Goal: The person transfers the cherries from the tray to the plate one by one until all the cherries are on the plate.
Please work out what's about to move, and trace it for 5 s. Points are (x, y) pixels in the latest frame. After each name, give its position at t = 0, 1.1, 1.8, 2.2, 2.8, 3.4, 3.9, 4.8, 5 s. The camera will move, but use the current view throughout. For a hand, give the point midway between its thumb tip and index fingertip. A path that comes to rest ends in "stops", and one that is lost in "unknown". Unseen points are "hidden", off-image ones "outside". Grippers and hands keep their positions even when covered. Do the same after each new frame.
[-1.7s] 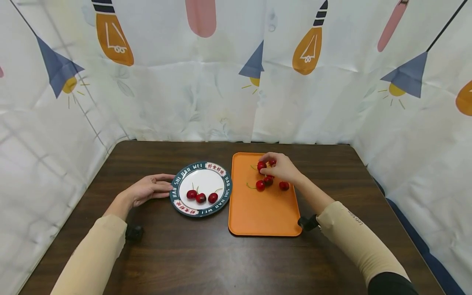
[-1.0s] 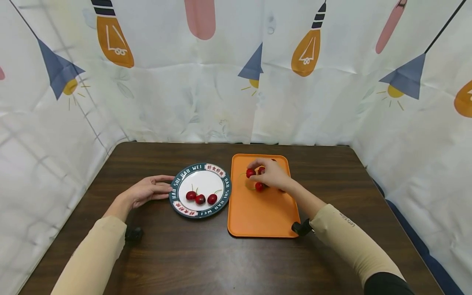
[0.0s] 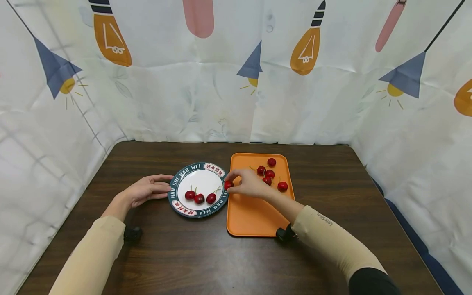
red cherry: (229, 185) (220, 190) (217, 193) stops
right hand: (218, 187) (209, 192) (209, 191) (219, 186) (242, 175) (260, 163) (266, 160) (264, 162) (263, 163)

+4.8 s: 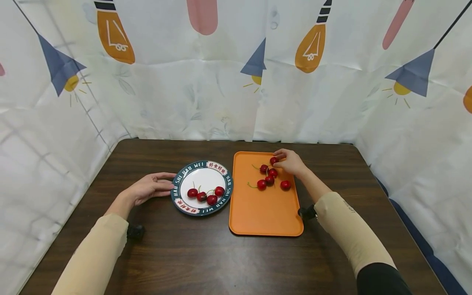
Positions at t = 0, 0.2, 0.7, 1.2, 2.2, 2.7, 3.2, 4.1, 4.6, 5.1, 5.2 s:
red cherry: (274, 161) (273, 161) (273, 160) (271, 156) (249, 163) (236, 172) (226, 177) (222, 183) stops
right hand: (267, 160) (266, 162) (266, 161) (263, 157) (240, 164) (226, 174) (216, 180) (214, 183) (222, 179) (234, 173) (236, 172)

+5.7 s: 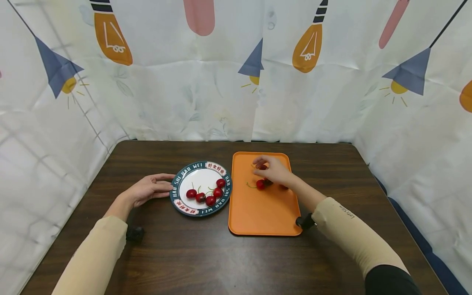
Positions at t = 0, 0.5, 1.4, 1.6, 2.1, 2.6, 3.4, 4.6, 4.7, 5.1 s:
red cherry: (263, 168) (263, 168) (263, 169) (262, 169) (260, 166) (253, 168) (236, 176) (213, 186) (212, 187) (209, 188)
right hand: (246, 169) (256, 164) (254, 170) (254, 170) (252, 168) (245, 169) (227, 177) (203, 188) stops

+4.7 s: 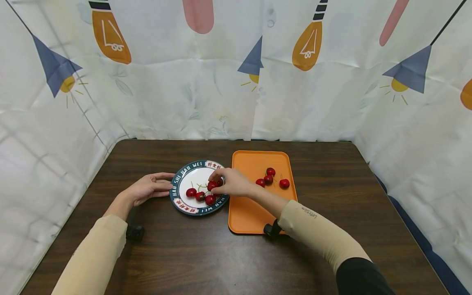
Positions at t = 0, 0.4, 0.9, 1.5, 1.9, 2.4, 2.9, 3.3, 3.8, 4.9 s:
red cherry: (271, 172) (271, 172) (271, 172) (271, 172) (271, 172) (271, 172) (271, 172) (271, 171) (269, 171) (263, 162)
right hand: (202, 188) (201, 188) (208, 185) (231, 180) (246, 176) (260, 170) (267, 171) (265, 172) (262, 172) (254, 162)

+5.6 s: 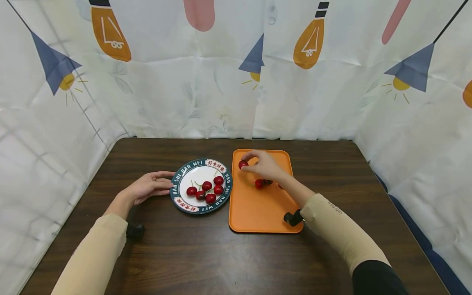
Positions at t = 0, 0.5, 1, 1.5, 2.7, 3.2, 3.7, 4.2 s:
red cherry: (243, 165) (229, 171) (218, 173) (211, 172) (206, 170) stops
right hand: (234, 165) (219, 172) (207, 174) (200, 173) (226, 164) (237, 168) (246, 178) (251, 183)

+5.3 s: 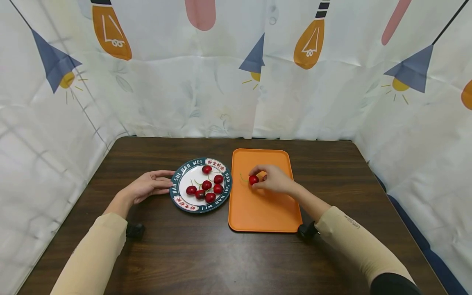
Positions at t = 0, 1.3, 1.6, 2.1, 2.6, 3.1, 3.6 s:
red cherry: (253, 179) (225, 180) stops
right hand: (244, 183) (215, 182) (211, 182) (213, 179) (224, 176) (240, 172) (256, 173)

